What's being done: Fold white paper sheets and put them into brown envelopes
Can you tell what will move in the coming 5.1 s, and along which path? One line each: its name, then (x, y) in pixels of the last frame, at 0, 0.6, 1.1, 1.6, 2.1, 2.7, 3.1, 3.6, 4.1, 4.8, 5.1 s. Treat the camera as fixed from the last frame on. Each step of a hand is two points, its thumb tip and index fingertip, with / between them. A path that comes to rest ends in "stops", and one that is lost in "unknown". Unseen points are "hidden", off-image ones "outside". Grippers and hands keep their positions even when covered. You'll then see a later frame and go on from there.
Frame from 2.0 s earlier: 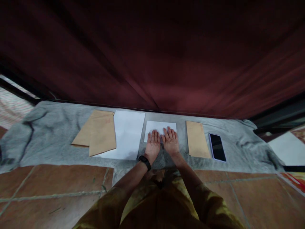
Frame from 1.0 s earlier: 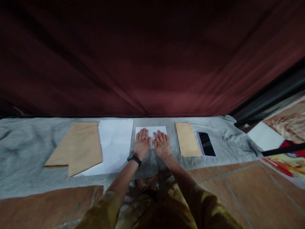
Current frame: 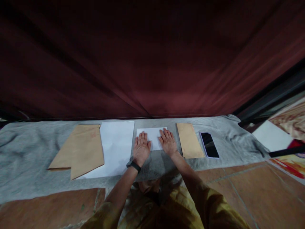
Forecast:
folded white paper sheet: (152, 138) (152, 138) (152, 138) (152, 138) (153, 138) (156, 136) (159, 148) (156, 151) stops
left hand: (149, 142)/(146, 134) (150, 137)/(144, 130) (152, 146)/(149, 138) (152, 146)/(149, 138) (152, 147)/(149, 138) (143, 150)/(139, 142) (151, 161)/(142, 152) (148, 164)/(146, 152) (148, 164)/(148, 154) (149, 163)/(148, 154) (151, 163)/(148, 154)
right hand: (160, 138)/(161, 131) (160, 138)/(161, 131) (156, 137)/(157, 130) (161, 136)/(161, 129) (163, 130)/(161, 127) (171, 135)/(172, 138) (173, 153)/(174, 155) (170, 161)/(166, 156) (156, 148)/(154, 141) (149, 144)/(147, 138) (157, 152)/(154, 144)

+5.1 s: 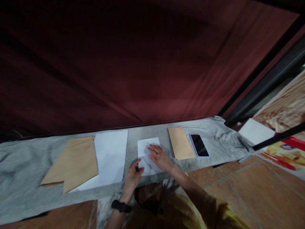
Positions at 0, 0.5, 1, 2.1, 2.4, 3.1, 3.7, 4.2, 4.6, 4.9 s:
folded white paper sheet: (150, 156) (150, 155) (150, 154) (150, 154) (150, 153) (150, 154) (151, 154) (150, 151) stops
left hand: (144, 168)/(141, 160) (144, 167)/(141, 161) (157, 167)/(154, 157) (141, 175)/(147, 167) (141, 175)/(146, 167) (141, 174)/(145, 164) (142, 174)/(146, 165) (141, 169)/(145, 167) (140, 159)/(139, 164) (138, 153)/(139, 157)
right hand: (150, 157)/(148, 150) (155, 176)/(151, 167) (157, 174)/(151, 169) (165, 168)/(158, 164) (165, 168)/(158, 164) (165, 167)/(158, 163) (165, 165)/(159, 162) (164, 161)/(160, 161) (160, 155)/(161, 157) (159, 149)/(161, 153)

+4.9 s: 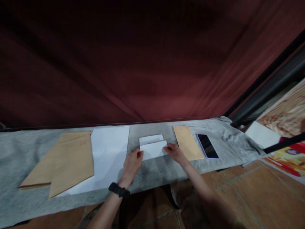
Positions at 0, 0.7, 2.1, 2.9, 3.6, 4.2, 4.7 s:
left hand: (142, 152)/(142, 156) (152, 153)/(152, 145) (157, 160)/(153, 148) (147, 151)/(146, 140) (148, 150)/(146, 141) (148, 149)/(142, 140) (151, 155)/(150, 144)
right hand: (165, 148)/(166, 153) (163, 144)/(164, 147) (156, 143)/(156, 138) (154, 148)/(153, 140) (152, 147)/(151, 140) (159, 141)/(157, 135) (151, 148)/(149, 140)

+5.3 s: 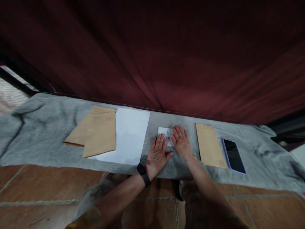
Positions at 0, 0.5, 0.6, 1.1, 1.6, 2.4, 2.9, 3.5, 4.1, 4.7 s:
folded white paper sheet: (169, 137) (169, 137) (170, 137) (170, 137) (171, 138) (174, 126) (168, 140) stops
left hand: (172, 153)/(168, 139) (172, 153)/(167, 139) (172, 154)/(168, 140) (169, 153)/(167, 140) (169, 154)/(167, 140) (168, 134)/(166, 127) (162, 134)/(162, 132) (173, 155)/(172, 143) (165, 152)/(167, 140) (167, 147)/(169, 135)
right hand: (172, 137)/(171, 129) (171, 139)/(170, 131) (172, 139)/(172, 130) (177, 133)/(175, 127) (177, 133)/(178, 130) (168, 139)/(163, 133) unknown

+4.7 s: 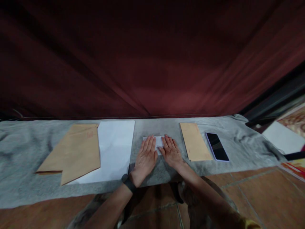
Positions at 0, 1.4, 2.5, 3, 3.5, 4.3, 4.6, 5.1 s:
folded white paper sheet: (156, 145) (157, 146) (156, 145) (155, 135) (153, 146) stops
left hand: (154, 152)/(155, 140) (149, 150)/(146, 140) (158, 162)/(158, 149) (157, 144)/(155, 136) (145, 144)/(147, 139) (149, 149)/(149, 138) (160, 162)/(153, 146) (155, 165)/(148, 149)
right hand: (160, 149)/(163, 138) (165, 151)/(165, 140) (165, 144)/(164, 145) (157, 154)/(151, 144) (165, 144)/(163, 135) (158, 153)/(157, 144) (159, 153)/(158, 144) (167, 148)/(167, 139)

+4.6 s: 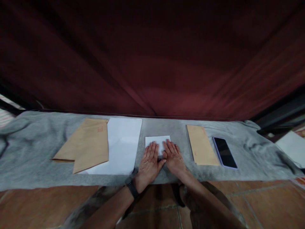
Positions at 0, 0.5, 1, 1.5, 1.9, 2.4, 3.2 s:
left hand: (165, 161)/(159, 146) (161, 164)/(154, 147) (158, 161)/(154, 147) (158, 156)/(158, 144) (159, 157)/(157, 145) (158, 157)/(157, 146) (156, 149)/(153, 138)
right hand: (165, 153)/(164, 143) (173, 149)/(173, 139) (160, 149)/(158, 140) (162, 150)/(160, 140) (167, 148)/(168, 139) (159, 152)/(156, 143) (161, 152)/(160, 142)

